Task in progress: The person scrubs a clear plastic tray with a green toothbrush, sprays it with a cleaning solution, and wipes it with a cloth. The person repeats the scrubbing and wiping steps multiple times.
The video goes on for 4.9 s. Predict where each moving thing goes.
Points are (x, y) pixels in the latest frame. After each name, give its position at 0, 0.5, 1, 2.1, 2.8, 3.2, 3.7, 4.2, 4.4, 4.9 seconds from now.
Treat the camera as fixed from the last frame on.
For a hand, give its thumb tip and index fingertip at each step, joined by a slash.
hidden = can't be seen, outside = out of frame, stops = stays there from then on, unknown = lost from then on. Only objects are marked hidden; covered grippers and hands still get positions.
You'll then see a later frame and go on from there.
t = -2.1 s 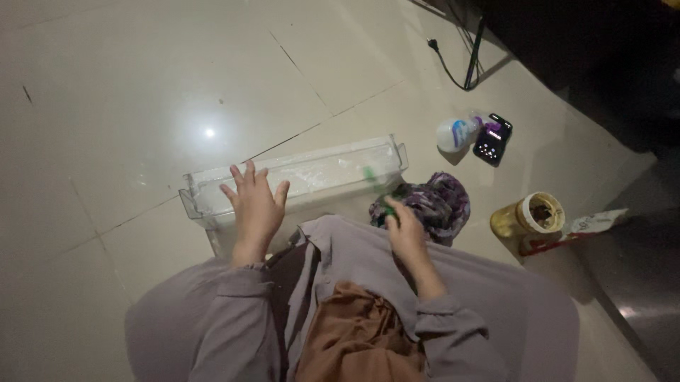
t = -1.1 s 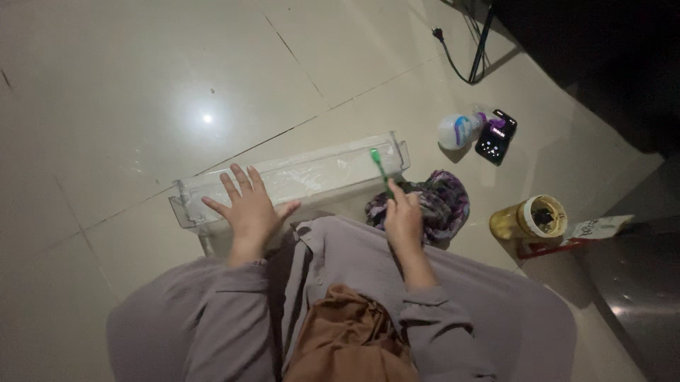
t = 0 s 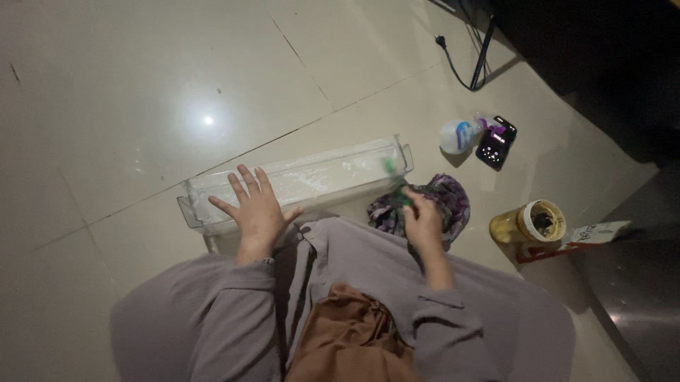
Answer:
clear plastic tray: (299, 186) (298, 186) (297, 186) (298, 187) (308, 184) stops
green toothbrush: (402, 185) (392, 195) (409, 179) (366, 183) (356, 181) (378, 180) (381, 190) (376, 192) (366, 194) (377, 183)
right hand: (407, 208)/(406, 189) (401, 217)/(402, 198) (413, 203)/(415, 186) (375, 204)/(374, 186) (366, 200)/(364, 182) (385, 203)/(383, 185) (389, 211)/(389, 192) (383, 214)/(384, 197) (373, 215)/(372, 195) (382, 208)/(384, 188)

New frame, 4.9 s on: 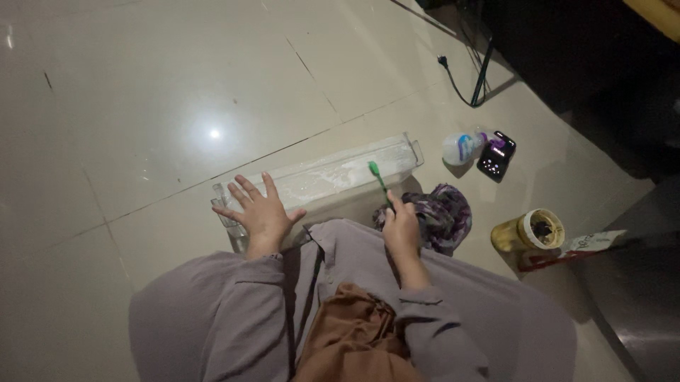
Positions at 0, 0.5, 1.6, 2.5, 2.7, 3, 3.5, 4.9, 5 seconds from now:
green toothbrush: (384, 188) (368, 189) (411, 186) (403, 173) (405, 172) (396, 177) (360, 185) (383, 197) (368, 205)
left hand: (306, 212)/(264, 174) (308, 210)/(265, 176) (307, 211)/(264, 177) (307, 213)/(265, 178) (307, 211)/(264, 177) (306, 211)/(264, 176) (276, 201)/(262, 180) stops
right hand: (388, 212)/(390, 193) (375, 209)/(373, 194) (414, 205)/(414, 189) (408, 193)/(410, 177) (409, 190)/(412, 175) (399, 196)/(401, 179) (366, 208)/(367, 192) (392, 226)/(391, 207) (378, 226)/(375, 206)

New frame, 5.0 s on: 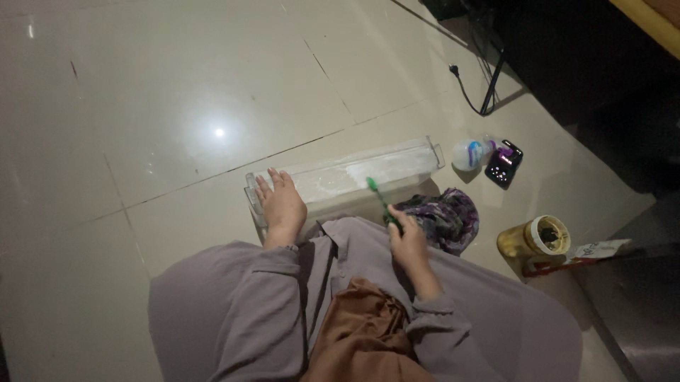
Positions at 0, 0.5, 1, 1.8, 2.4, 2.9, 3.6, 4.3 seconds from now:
clear plastic tray: (345, 180) (346, 180) (346, 180) (346, 178) (348, 178) (347, 178) (357, 174) (362, 175)
green toothbrush: (382, 202) (401, 194) (383, 196) (363, 193) (340, 189) (345, 190) (342, 204) (343, 204)
left hand: (289, 193)/(279, 170) (289, 196)/(279, 170) (288, 194)/(279, 170) (285, 191)/(274, 155) (286, 199)/(269, 162) (285, 194)/(270, 163) (280, 181)/(262, 165) (269, 173)/(248, 166)
right hand: (391, 223)/(389, 203) (405, 211)/(408, 197) (387, 220)/(388, 202) (370, 216)/(368, 196) (361, 215)/(351, 196) (359, 212)/(355, 196) (356, 227)/(352, 205) (354, 228)/(348, 212)

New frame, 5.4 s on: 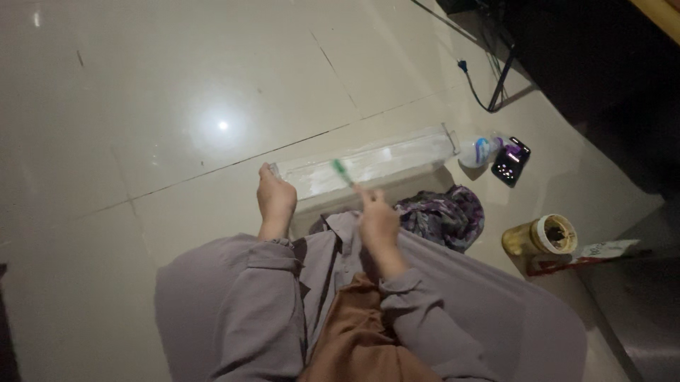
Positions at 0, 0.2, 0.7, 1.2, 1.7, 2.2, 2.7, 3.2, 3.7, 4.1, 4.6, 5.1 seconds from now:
green toothbrush: (351, 183) (319, 187) (323, 186) (331, 192) (334, 200) (322, 187) (352, 185) (363, 191) (331, 186) (343, 200) (382, 192) (368, 195)
right hand: (366, 213)/(361, 189) (341, 216)/(329, 192) (337, 205)/(331, 188) (348, 219)/(343, 199) (354, 230)/(342, 203) (342, 212)/(330, 191) (364, 211)/(361, 192) (371, 215)/(369, 200) (345, 212)/(342, 194) (360, 226)/(356, 209) (391, 213)/(390, 195) (382, 216)/(379, 199)

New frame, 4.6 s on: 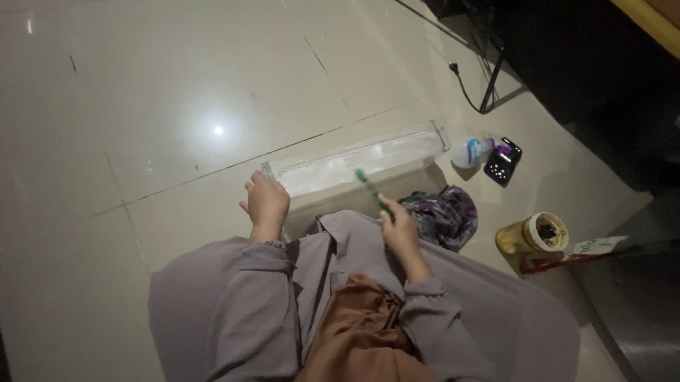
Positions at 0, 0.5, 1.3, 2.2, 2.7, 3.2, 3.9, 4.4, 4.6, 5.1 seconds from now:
clear plastic tray: (356, 169) (355, 167) (356, 165) (366, 159) (361, 159) (361, 160) (358, 163) (364, 172) (363, 174) (359, 176)
purple patterned cloth: (438, 215) (438, 215) (434, 215) (331, 193) (340, 195) (348, 194) (344, 191) (351, 197) (346, 197) (358, 204)
left hand: (275, 182)/(260, 175) (273, 182)/(256, 173) (273, 182)/(253, 170) (264, 177)/(259, 179) (268, 182)/(262, 182) (263, 181)/(262, 183) (267, 191)/(259, 187) stops
right hand: (383, 212)/(382, 195) (374, 215)/(371, 199) (418, 213)/(438, 192) (330, 167)/(331, 155) (290, 197)/(276, 175) (349, 178)/(340, 160) (281, 189)/(272, 177) (300, 188)/(291, 174) (287, 195)/(275, 179) (366, 175)/(356, 163)

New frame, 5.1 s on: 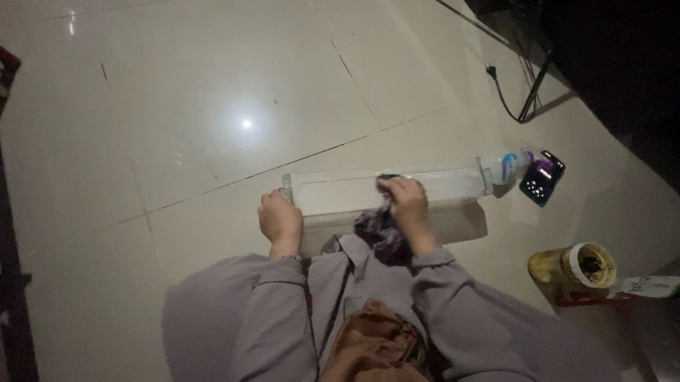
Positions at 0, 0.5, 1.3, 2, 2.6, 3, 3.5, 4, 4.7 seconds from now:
purple patterned cloth: (385, 225) (425, 219) (439, 226) (422, 226) (448, 212) (451, 223) (446, 229) (421, 238) (445, 233)
right hand: (392, 194)/(383, 181) (463, 181)/(458, 172) (467, 206)/(475, 171) (438, 213)/(448, 195) (480, 187)/(480, 164) (476, 215)/(485, 177) (473, 225)/(480, 205) (417, 229)/(409, 210) (473, 208)/(484, 192)

